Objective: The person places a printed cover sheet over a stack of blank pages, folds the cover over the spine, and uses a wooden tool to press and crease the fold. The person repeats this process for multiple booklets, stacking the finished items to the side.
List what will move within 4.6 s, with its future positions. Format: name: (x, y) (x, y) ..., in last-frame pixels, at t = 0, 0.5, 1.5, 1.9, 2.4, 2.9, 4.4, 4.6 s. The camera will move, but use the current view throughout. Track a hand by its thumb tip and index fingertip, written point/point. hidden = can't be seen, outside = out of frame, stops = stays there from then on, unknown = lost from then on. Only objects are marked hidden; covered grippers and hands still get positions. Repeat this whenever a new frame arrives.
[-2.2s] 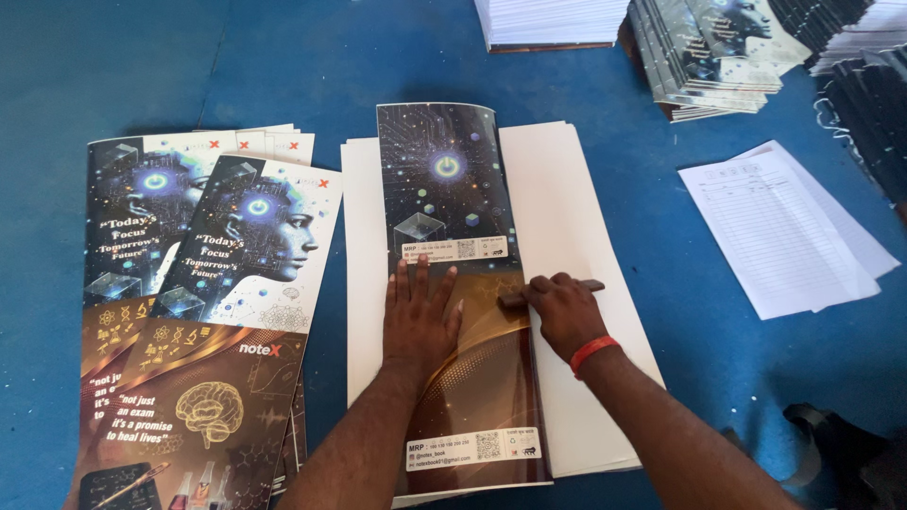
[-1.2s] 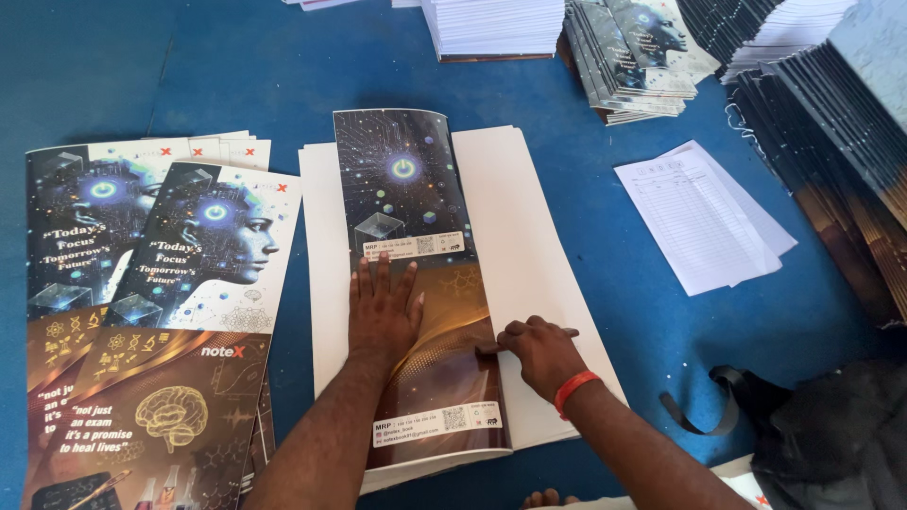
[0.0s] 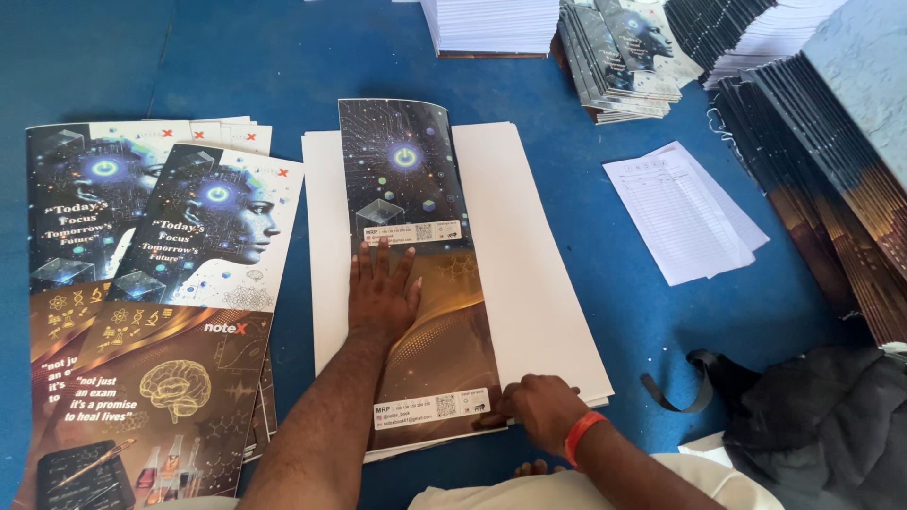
flat wooden creasing tool: (524, 408) (527, 367) (492, 232) (484, 203) (477, 172) (470, 150) (609, 267) (618, 304)
right hand: (524, 412)/(500, 408) (522, 362)/(506, 360) (487, 232)/(478, 230) (475, 202)/(470, 201) (467, 173)/(464, 169) (457, 148)/(461, 145) (606, 262)/(617, 255) (604, 302)/(621, 281)

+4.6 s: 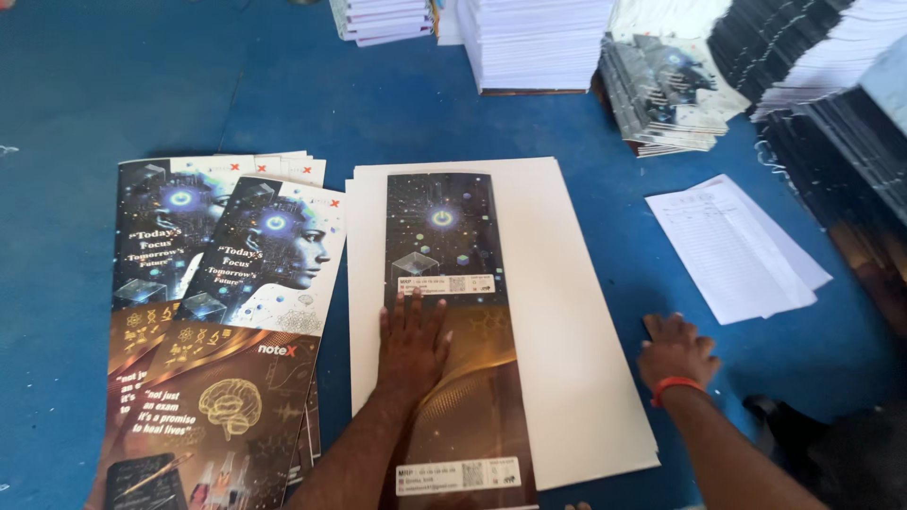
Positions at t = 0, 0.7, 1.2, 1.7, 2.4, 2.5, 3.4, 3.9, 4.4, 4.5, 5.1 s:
flat wooden creasing tool: (663, 347) (693, 389) stops
printed notebook cover sheet: (453, 316) (450, 332) (480, 299) (438, 309) (402, 305) (360, 303) (195, 375) (205, 362) stops
printed notebook cover sheet: (543, 315) (543, 315) (543, 315) (543, 315) (543, 315) (543, 315) (543, 315) (543, 315) (543, 315) (543, 315) (480, 343)
left hand: (449, 335)/(443, 300) (472, 434)/(447, 404) (506, 380)/(494, 361) (394, 391)/(408, 376) (329, 355)/(323, 363) (282, 351)/(273, 357) (77, 465)/(33, 478) (295, 366)/(287, 365) (407, 459)/(379, 389) (409, 457)/(375, 390) (370, 400)/(337, 373)
right hand: (647, 345)/(667, 323) (506, 432)/(536, 403) (521, 444)/(492, 402) (518, 404)/(514, 397) (510, 436)/(501, 424) (512, 440)/(502, 428) (508, 444)/(503, 437) (513, 440)/(507, 432) (540, 421)/(541, 405) (560, 409)/(560, 392) (608, 409)/(618, 386)

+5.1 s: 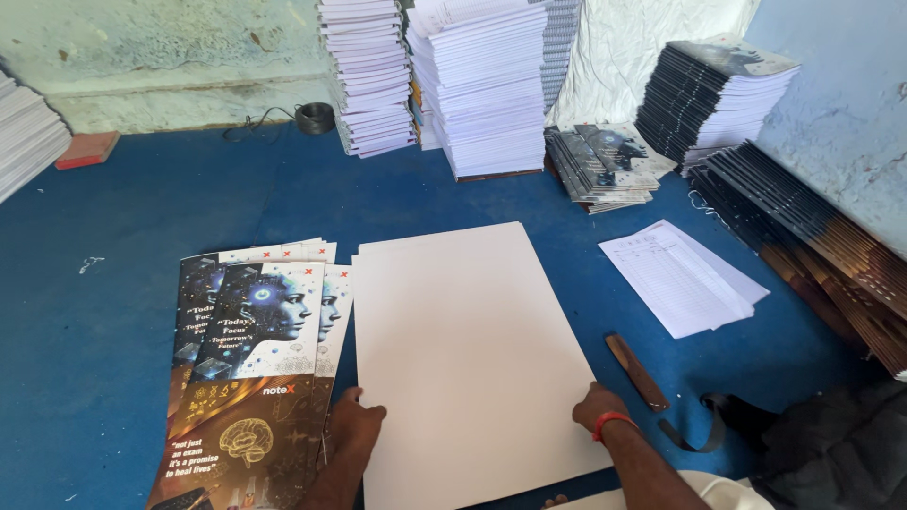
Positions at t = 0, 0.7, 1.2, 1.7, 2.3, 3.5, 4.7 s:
printed notebook cover sheet: (468, 357) (478, 353) (434, 343) (431, 331) (428, 321) (403, 267) (408, 244)
left hand: (383, 411)/(357, 393) (405, 412)/(395, 384) (421, 424)/(405, 384) (419, 420)/(404, 399) (420, 371)/(413, 345) (426, 375)/(419, 345) (420, 346)/(404, 346)
right hand: (584, 412)/(592, 395) (606, 384)/(608, 340) (505, 384)/(496, 340) (449, 415)/(446, 377) (424, 423)/(431, 399) (448, 323)/(463, 270) (441, 342)/(454, 293)

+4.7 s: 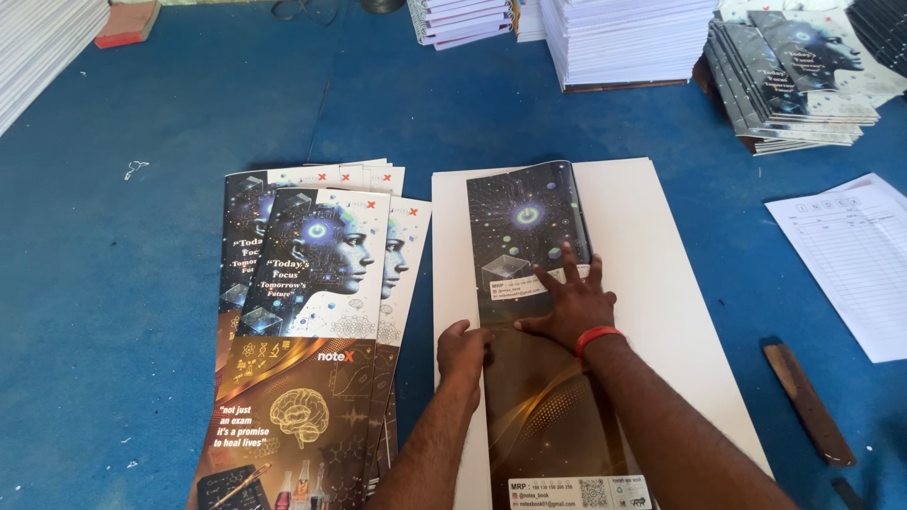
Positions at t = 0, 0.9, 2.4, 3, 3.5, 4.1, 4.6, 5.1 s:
flat wooden creasing tool: (808, 402) (808, 402) (811, 408) (647, 293) (610, 298) (633, 329) (654, 366) (672, 402)
printed notebook cover sheet: (546, 326) (544, 325) (547, 320) (543, 318) (529, 317) (535, 319) stops
left hand: (490, 336)/(467, 324) (505, 359)/(490, 342) (508, 401)/(518, 306) (507, 366)/(533, 304) (505, 371)/(532, 310) (521, 378)/(532, 309) (514, 385)/(536, 310) (513, 368)/(534, 309)
right hand: (517, 334)/(538, 267) (515, 333)/(538, 268) (775, 404)/(810, 387) (633, 297)/(616, 282) (589, 310)/(581, 292) (625, 330)/(598, 324) (641, 364)/(616, 357) (655, 395)/(624, 392)

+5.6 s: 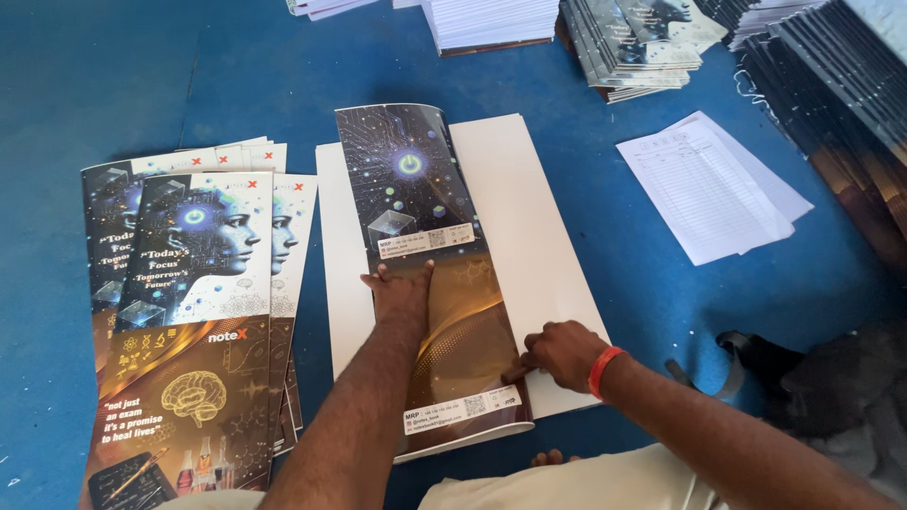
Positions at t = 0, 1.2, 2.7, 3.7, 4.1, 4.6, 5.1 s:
flat wooden creasing tool: (546, 357) (532, 346) (489, 246) (490, 172) (502, 155) (580, 193) (617, 244)
printed notebook cover sheet: (429, 269) (425, 288) stops
left hand: (416, 319)/(429, 260) (412, 368)/(416, 285) (405, 380)/(421, 275) (410, 377)/(422, 271) (414, 376)/(422, 270) (410, 373)/(420, 270) (412, 378)/(422, 282)
right hand: (548, 360)/(522, 363) (526, 348)/(525, 342) (472, 289)/(470, 254) (471, 202)/(469, 174) (479, 176)/(480, 148) (558, 211)/(568, 187) (598, 269)/(610, 245)

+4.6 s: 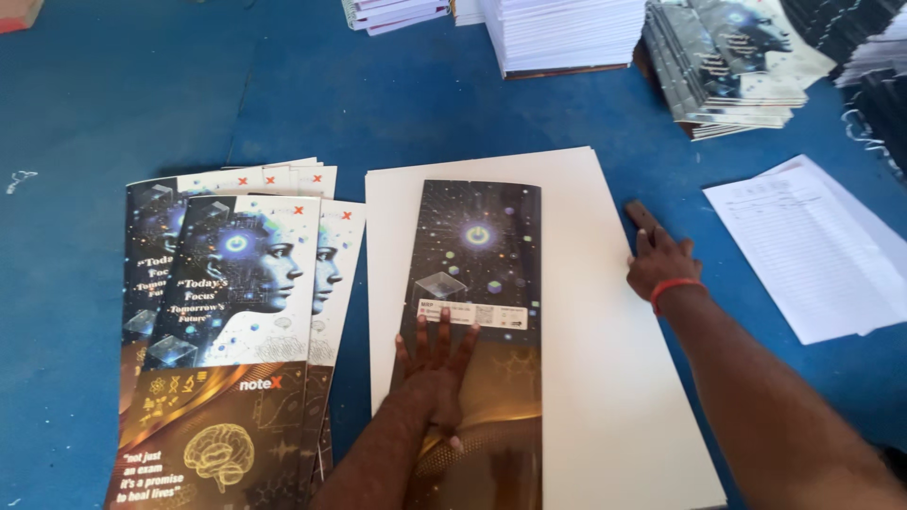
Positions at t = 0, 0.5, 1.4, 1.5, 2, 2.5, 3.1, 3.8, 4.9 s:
flat wooden creasing tool: (656, 238) (701, 302) (723, 364) stops
printed notebook cover sheet: (472, 347) (474, 346) (462, 373) (460, 377) (510, 370) (528, 318) (512, 325) (322, 302) (232, 380)
left hand: (458, 445)/(474, 323) (460, 450)/(476, 339) outside/(505, 457) outside/(505, 457) (567, 486)/(580, 416) (466, 430)/(475, 413) (461, 452)/(464, 454) (451, 444)/(464, 450) outside/(459, 442)
right hand: (630, 259)/(642, 231) (677, 332)/(692, 303) (602, 465)/(606, 429) (601, 484)/(604, 445) (593, 456)/(599, 428) (614, 454)/(614, 455) (603, 476)/(593, 444) (402, 428)/(398, 383) (564, 420)/(557, 393)

